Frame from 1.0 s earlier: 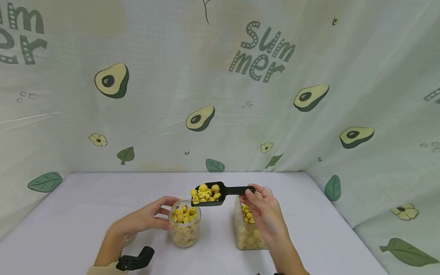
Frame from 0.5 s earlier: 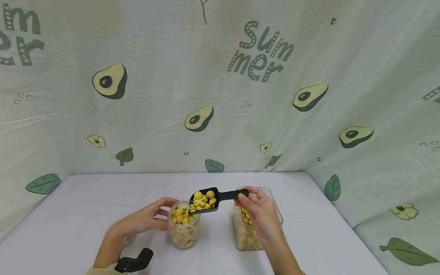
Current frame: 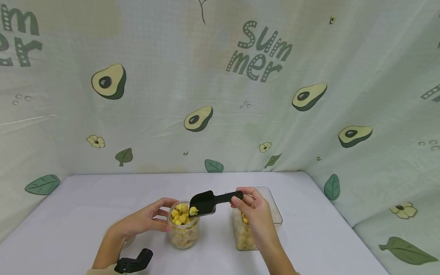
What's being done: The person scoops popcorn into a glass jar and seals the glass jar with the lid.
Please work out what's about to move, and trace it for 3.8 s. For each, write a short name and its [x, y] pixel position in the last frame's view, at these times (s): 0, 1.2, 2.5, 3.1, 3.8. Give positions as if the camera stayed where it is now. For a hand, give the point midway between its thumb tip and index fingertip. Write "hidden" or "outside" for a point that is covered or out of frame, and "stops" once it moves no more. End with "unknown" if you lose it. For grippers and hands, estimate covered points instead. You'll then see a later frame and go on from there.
black plastic scoop: [212, 201] [211, 198] [260, 183] [267, 203] [266, 207]
right hand: [236, 197] [230, 199] [285, 180] [277, 188] [280, 193]

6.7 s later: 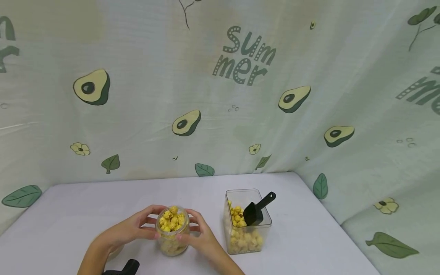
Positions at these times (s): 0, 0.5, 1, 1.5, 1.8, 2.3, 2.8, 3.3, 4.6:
round beige jar lid: [113, 251] [113, 251] [113, 251] [111, 247] [109, 245] [134, 226] [152, 222] [162, 218] [172, 217]
left hand: [164, 223] [144, 219] [106, 234] unknown

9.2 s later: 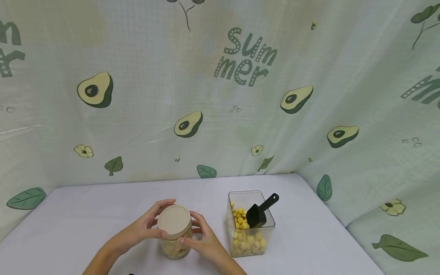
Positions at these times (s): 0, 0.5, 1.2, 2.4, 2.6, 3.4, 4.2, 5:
left hand: [170, 218] [172, 222] [173, 222] [175, 222] [175, 222] [174, 221] [176, 226] [175, 226]

